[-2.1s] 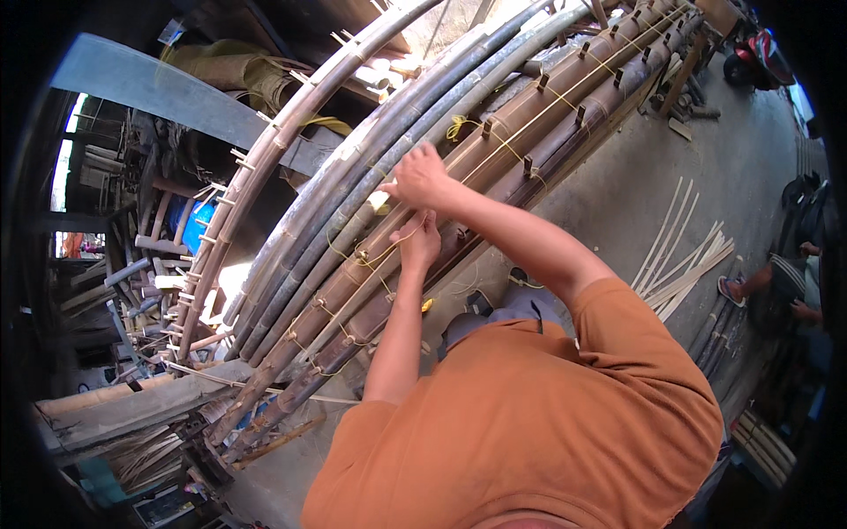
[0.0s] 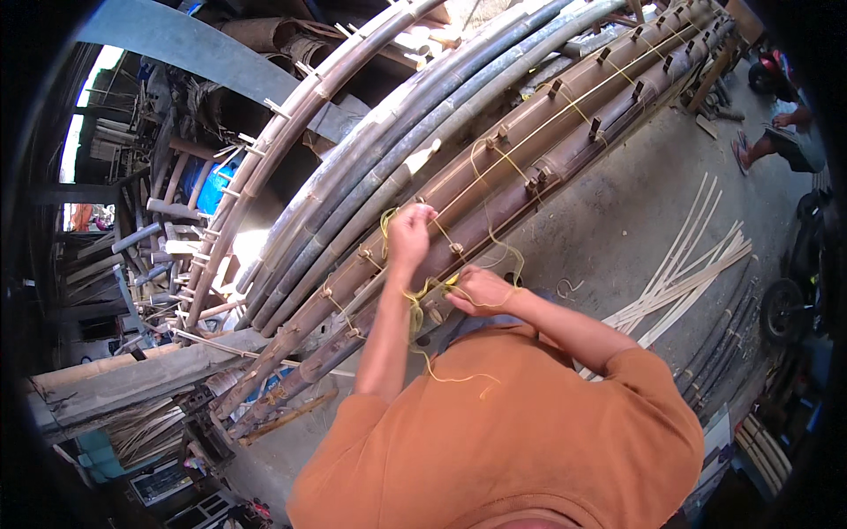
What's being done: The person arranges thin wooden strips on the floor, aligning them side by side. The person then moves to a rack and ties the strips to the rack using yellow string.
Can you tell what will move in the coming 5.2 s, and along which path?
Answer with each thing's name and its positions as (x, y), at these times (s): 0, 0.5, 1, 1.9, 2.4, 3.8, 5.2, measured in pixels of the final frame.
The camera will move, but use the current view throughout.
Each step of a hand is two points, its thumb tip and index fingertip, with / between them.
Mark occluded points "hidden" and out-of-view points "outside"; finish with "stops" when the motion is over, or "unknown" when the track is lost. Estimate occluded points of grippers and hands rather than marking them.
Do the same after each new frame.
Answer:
yellow string 9: (377, 267) (377, 267) (377, 267) (371, 268) (387, 283) (329, 315) hidden
left hand: (421, 207)/(431, 210) (423, 163)/(403, 152) (253, 134)/(270, 122) (387, 261)/(391, 256) (360, 254)/(369, 250) (349, 305)/(355, 296) (586, 361)/(586, 345)
right hand: (455, 300)/(474, 297) (434, 320)/(458, 318) (525, 313)/(517, 333) (348, 246)/(368, 227) (411, 300)/(411, 312) (291, 288)/(307, 302) (606, 322)/(598, 322)

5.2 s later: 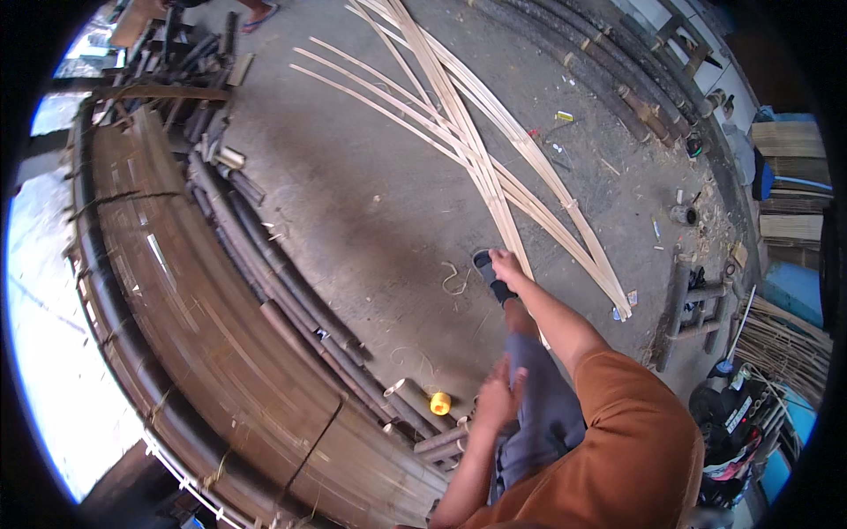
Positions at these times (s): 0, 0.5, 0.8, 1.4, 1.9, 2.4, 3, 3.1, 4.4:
long thin bamboo strip: (484, 165) (487, 162) (464, 124) (222, 30) (119, 445) (149, 373) (61, 267) (68, 260) (56, 197)
left hand: (523, 373)/(504, 356) (529, 335)/(514, 322) (534, 342)/(517, 328) (374, 339)/(352, 321) outside/(290, 526) (278, 521)/(292, 522) (58, 223)/(60, 234) (61, 196)/(62, 207) (78, 166)/(82, 168)
right hand: (489, 250)/(491, 259) (508, 214)/(512, 214) (503, 195)/(501, 192) (290, 111)/(296, 94) (186, 483)/(181, 472) (194, 380)/(205, 379) (113, 147)/(119, 153) (112, 143)/(117, 149) (69, 201)/(77, 195)

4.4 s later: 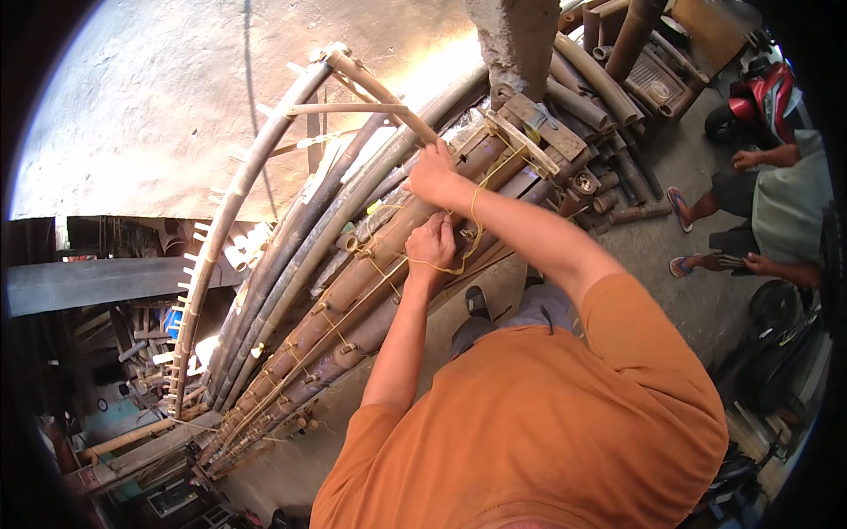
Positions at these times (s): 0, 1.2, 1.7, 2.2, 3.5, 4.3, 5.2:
yellow string 2: (463, 225) (440, 218) stops
yellow string 3: (381, 272) (381, 272) (381, 272) (381, 272) hidden (377, 276) (402, 264)
left hand: (448, 218)/(447, 215) (339, 180)/(342, 179) (355, 144)/(356, 146) (507, 163)/(499, 166) (423, 134)/(420, 138) (387, 271)/(393, 270) (336, 245)/(339, 246)
right hand: (394, 188)/(411, 176) (529, 238)/(528, 239) (553, 253)/(554, 246) (427, 187)/(426, 199) (525, 236)/(533, 235) (338, 250)/(358, 247) (532, 334)/(508, 327)

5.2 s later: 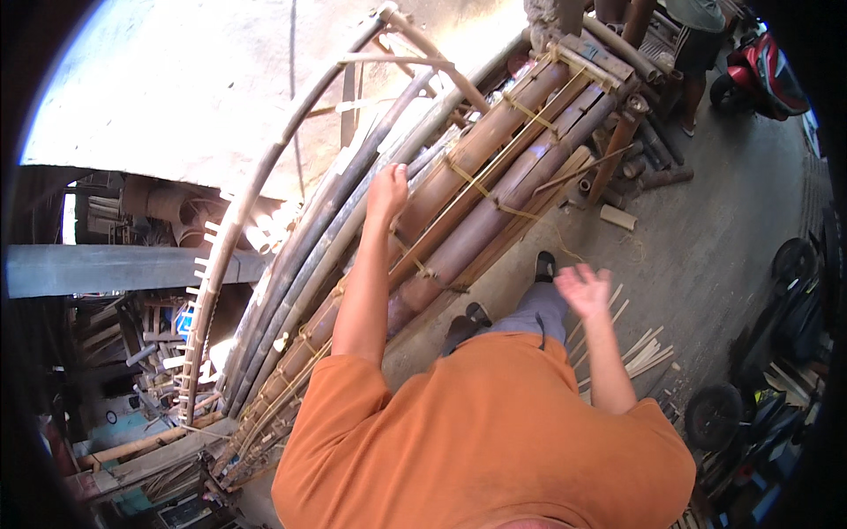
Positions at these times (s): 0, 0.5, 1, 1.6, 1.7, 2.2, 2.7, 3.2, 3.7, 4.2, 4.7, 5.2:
yellow string 4: (410, 254) (402, 252) (375, 291) (408, 261) (413, 256) stops
yellow string 5: (353, 312) (353, 312) (353, 312) (353, 312) (353, 312) (335, 307) (358, 318) (358, 311) stops
yellow string 6: hidden hidden hidden hidden hidden (312, 353) (312, 353) (320, 352) (306, 355) (318, 359) (294, 383) (294, 383)
left hand: (401, 166)/(402, 174) (419, 252)/(409, 241) (402, 251)/(406, 248) (372, 202)/(372, 207) (349, 224)/(349, 219) (365, 302)/(368, 298) (342, 293)/(353, 291) (304, 291)/(310, 288) (331, 340)/(334, 332) (292, 318)/(305, 317) (278, 343)/(280, 336) (297, 372)/(300, 364)
right hand: (605, 268)/(579, 264) (335, 274)/(342, 275) (379, 290)/(396, 297) (427, 330)/(428, 322) (413, 350)/(412, 339) (303, 292)/(324, 276) (375, 364)/(392, 364) (362, 389)/(359, 374) (271, 329)/(297, 318) (336, 396)/(354, 397) (323, 412)/(323, 406) (258, 364)/(277, 354)

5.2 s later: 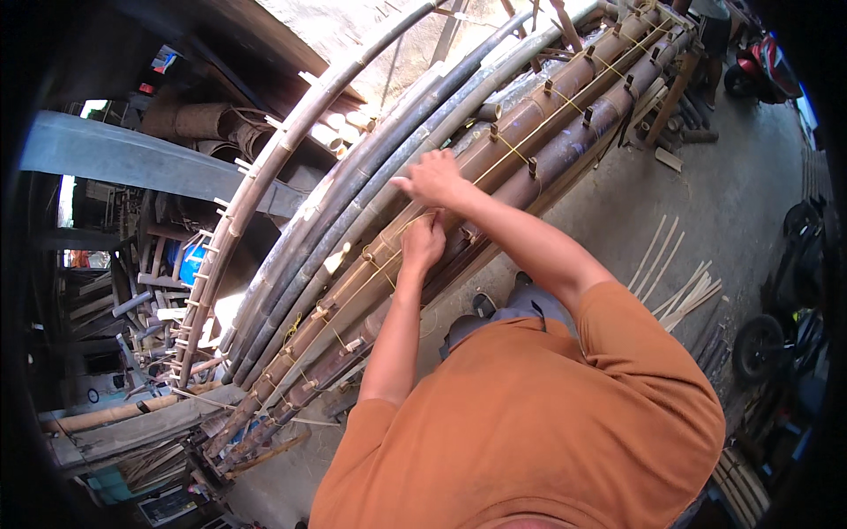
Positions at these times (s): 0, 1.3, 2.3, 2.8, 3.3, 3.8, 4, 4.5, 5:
yellow string 7: (434, 212) (364, 310) (377, 273) (381, 276) (334, 335) stops
yellow string 8: hidden hidden hidden hidden (351, 321) (323, 319) (319, 333) (348, 324) (314, 362)
left hand: (437, 216)/(435, 212) (391, 277)/(380, 270) (383, 271)/(385, 269) (339, 210)/(353, 213) (317, 304)/(316, 301) (335, 320)/(342, 314) (330, 325)/(338, 320) (313, 274)/(318, 273) (305, 365)/(304, 356)
right hand: (385, 191)/(408, 191) (361, 295)/(358, 310) (350, 239)/(373, 234) (406, 339)/(425, 340) (364, 369)/(361, 369) (294, 307)/(314, 294) (297, 355)/(315, 362) (368, 388)/(383, 386) (330, 400)/(329, 398)

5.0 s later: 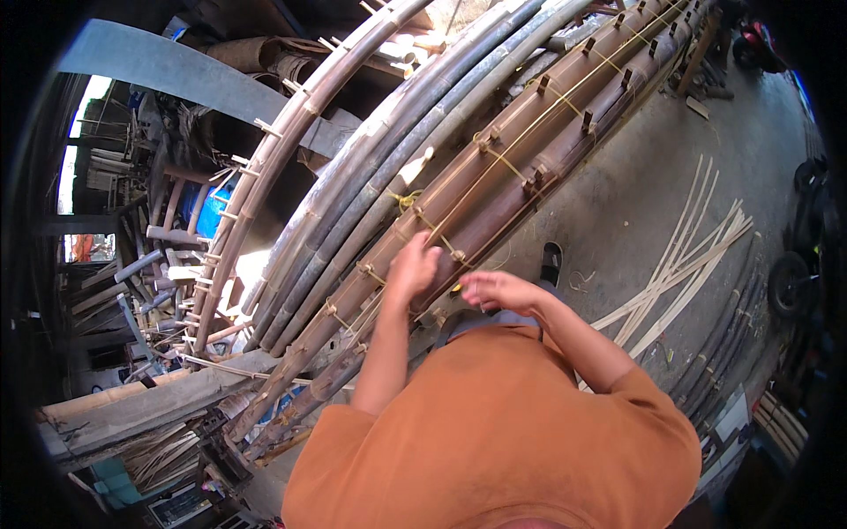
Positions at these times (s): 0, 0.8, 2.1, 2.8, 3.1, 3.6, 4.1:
yellow string 9: (376, 278) (376, 278) (363, 291) (380, 298) (386, 291) (344, 331) (330, 334)
left hand: (428, 240)/(423, 230) (432, 232)/(434, 233) (399, 281)/(392, 278) (356, 251)/(369, 251) (356, 225)/(351, 223) (359, 325)/(359, 318) (357, 316)/(366, 314)
right hand: (475, 277)/(466, 282) (449, 297)/(463, 298) (318, 328)/(330, 337) (408, 355)/(424, 351) (477, 322)/(482, 320) (387, 317)/(377, 321) (306, 304)/(327, 289)

